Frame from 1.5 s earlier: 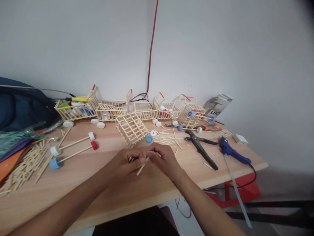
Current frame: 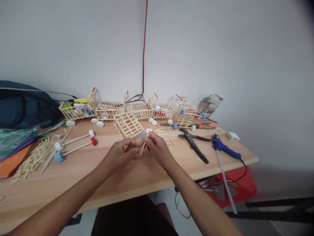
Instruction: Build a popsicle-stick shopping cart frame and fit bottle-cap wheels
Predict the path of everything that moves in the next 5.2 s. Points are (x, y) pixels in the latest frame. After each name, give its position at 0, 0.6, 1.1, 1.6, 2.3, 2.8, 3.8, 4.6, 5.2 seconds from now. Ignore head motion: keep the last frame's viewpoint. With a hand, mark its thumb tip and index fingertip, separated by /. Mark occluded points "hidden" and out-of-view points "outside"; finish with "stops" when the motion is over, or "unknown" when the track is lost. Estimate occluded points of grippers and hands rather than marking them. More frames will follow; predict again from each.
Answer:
short wooden stick: (143, 148) (147, 147) (148, 146) (149, 148) (151, 139) (137, 126) (137, 122) hidden hidden
short wooden stick: (126, 148) (119, 147) (117, 148) (122, 159) (123, 159) (121, 160) (121, 158) stops
left hand: (141, 149)/(139, 150) (126, 144)/(128, 142) (125, 149)/(127, 146) (127, 150)/(126, 150) (124, 151)/(122, 153) (122, 151)/(121, 154) (117, 149)/(120, 151) (111, 121)/(112, 118) (114, 121)/(115, 119)
right hand: (144, 139)/(144, 144) (147, 138)/(148, 145) (147, 137)/(148, 145) (147, 138)/(149, 147) (148, 132)/(150, 139) (136, 123)/(140, 127) (136, 122)/(142, 128) (136, 121)/(141, 126) (139, 120)/(142, 127)

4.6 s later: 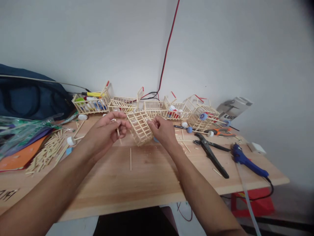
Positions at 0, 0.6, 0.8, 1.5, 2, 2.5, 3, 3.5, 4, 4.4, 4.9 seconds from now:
left hand: (126, 122)/(127, 118) (129, 121)/(130, 119) (128, 118)/(130, 116) (141, 120)/(151, 121) unknown
right hand: (150, 122)/(155, 128) (153, 121)/(156, 128) (157, 120)/(156, 128) (158, 124)/(160, 129) (157, 125)/(161, 130) (156, 126)/(160, 129) (154, 130)/(157, 128) (154, 130)/(156, 131) (159, 131)/(159, 134) (156, 133)/(156, 136) (157, 133)/(158, 137)

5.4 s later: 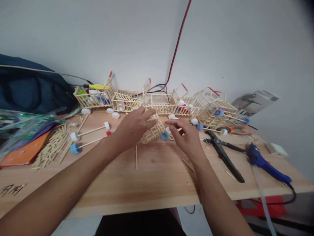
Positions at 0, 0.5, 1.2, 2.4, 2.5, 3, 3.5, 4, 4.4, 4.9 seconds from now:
left hand: (146, 122)/(156, 122) (145, 123)/(156, 122) (143, 123)/(156, 122) (147, 128)/(154, 124) (147, 129)/(154, 124) (146, 128)/(154, 124) (146, 128)/(154, 123) (148, 127)/(155, 122) (147, 129)/(153, 125) (146, 131)/(155, 125)
right hand: (171, 126)/(166, 124) (170, 129)/(160, 125) (172, 132)/(159, 127) (170, 134)/(157, 128) (170, 135)/(157, 129) (170, 134)/(158, 131) (169, 134)/(158, 128) stops

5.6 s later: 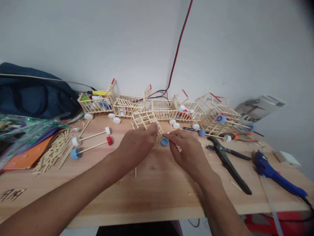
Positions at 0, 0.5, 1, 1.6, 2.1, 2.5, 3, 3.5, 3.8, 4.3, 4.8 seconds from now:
stick axle with red and blue bottle-cap wheels: (93, 147) (93, 147) (93, 147) (93, 147) (93, 147) (93, 147) (93, 147) (93, 147) (93, 147) (91, 150) (109, 153)
left hand: (146, 138)/(154, 132) (146, 136)/(155, 131) (147, 135)/(154, 131) (152, 128)/(152, 131) (152, 126)/(153, 131) (152, 126)/(153, 131) (152, 126)/(153, 131) (154, 127)/(157, 130) (168, 141)/(166, 144) (105, 145)/(109, 142) (111, 159)/(113, 161)
right hand: (171, 142)/(161, 136) (181, 144)/(182, 150) (167, 139)/(166, 140) (165, 138)/(165, 141) (166, 138)/(166, 142) (173, 139)/(173, 144) (214, 156)/(210, 155) (190, 146)/(188, 143) (173, 147)/(173, 154) (157, 170)/(158, 174) (156, 170)/(157, 175)

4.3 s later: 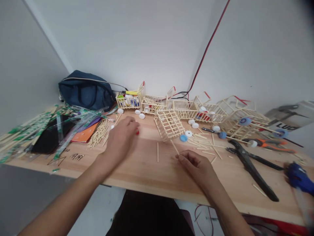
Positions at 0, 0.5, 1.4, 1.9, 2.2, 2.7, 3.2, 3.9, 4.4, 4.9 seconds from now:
short wooden stick: (175, 147) (172, 148) (180, 148) (187, 136) (188, 132) (185, 125) hidden hidden hidden (186, 129)
stick axle with red and blue bottle-cap wheels: (126, 134) (139, 139) (178, 157) (187, 140) (185, 136) (178, 128) (177, 129) (179, 132) (180, 134) (183, 137)
left hand: (138, 131)/(140, 129) (144, 140)/(143, 143) (183, 157)/(183, 157) (191, 139)/(189, 143) (189, 134)/(187, 138) (179, 126)/(177, 130) (176, 127)/(176, 129) (178, 131)/(178, 132) (181, 133)/(180, 134) (183, 135)/(180, 136)
right hand: (179, 157)/(178, 161) (178, 156)/(178, 162) (186, 156)/(182, 161) (193, 140)/(191, 147) (192, 135)/(190, 142) (186, 128)/(186, 135) (184, 127)/(183, 137) (183, 131)/(184, 137) stops

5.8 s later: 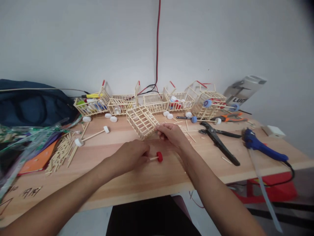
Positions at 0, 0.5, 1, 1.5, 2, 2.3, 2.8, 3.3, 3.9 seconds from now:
left hand: (145, 157)/(143, 161) (147, 159)/(145, 161) (142, 117)/(147, 117) (147, 124)/(149, 123) (147, 125)/(150, 123) (146, 125)/(150, 123) (145, 125)/(150, 122) (145, 126)/(149, 124) (145, 125)/(147, 124)
right hand: (156, 127)/(156, 132) (156, 126)/(157, 131) (156, 127)/(159, 133) (156, 127)/(160, 134) (155, 126)/(159, 133) (159, 123)/(158, 131) (161, 126)/(159, 126) (161, 127)/(156, 127) (163, 131)/(161, 132)

